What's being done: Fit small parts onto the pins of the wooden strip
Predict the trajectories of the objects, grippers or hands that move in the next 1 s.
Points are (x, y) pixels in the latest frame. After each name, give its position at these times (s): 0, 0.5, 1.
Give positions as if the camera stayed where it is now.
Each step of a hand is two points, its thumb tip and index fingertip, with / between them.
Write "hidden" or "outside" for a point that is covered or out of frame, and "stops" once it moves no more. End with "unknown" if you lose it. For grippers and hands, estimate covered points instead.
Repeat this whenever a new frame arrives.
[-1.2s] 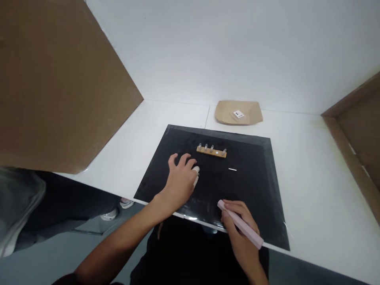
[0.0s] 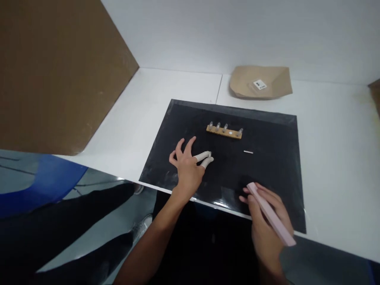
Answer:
pink pen-shaped tool: (271, 214) (262, 209) (261, 210)
small clear part: (211, 156) (219, 160) (224, 167)
left hand: (209, 157)/(209, 154) (215, 160)/(216, 159) (220, 168)/(223, 165)
right hand: (250, 196)/(252, 189) (245, 193)/(246, 189) (242, 197)/(243, 191)

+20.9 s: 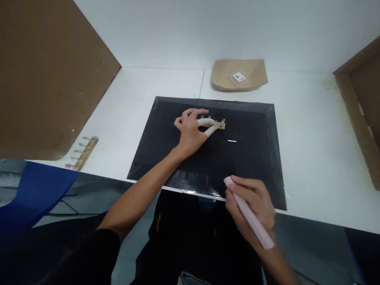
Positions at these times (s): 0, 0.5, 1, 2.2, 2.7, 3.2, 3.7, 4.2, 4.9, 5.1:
pink pen-shaped tool: (249, 212) (245, 210) (240, 207) (234, 207) (234, 208) (232, 209) stops
right hand: (230, 189)/(229, 186) (228, 192)/(226, 189) (224, 193)/(222, 190) (220, 194)/(217, 192) (218, 195)/(216, 191) (218, 195)/(215, 191) stops

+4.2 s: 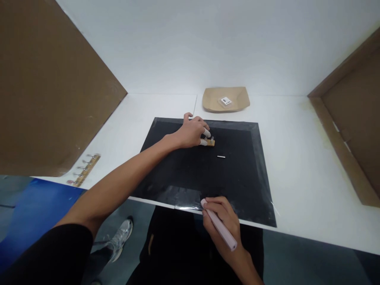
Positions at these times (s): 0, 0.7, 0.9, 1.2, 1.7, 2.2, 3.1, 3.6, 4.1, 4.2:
left hand: (205, 141)/(208, 141) (205, 143)/(204, 140) (205, 140)/(205, 140) (203, 140)/(205, 140) (211, 144)/(214, 137) stops

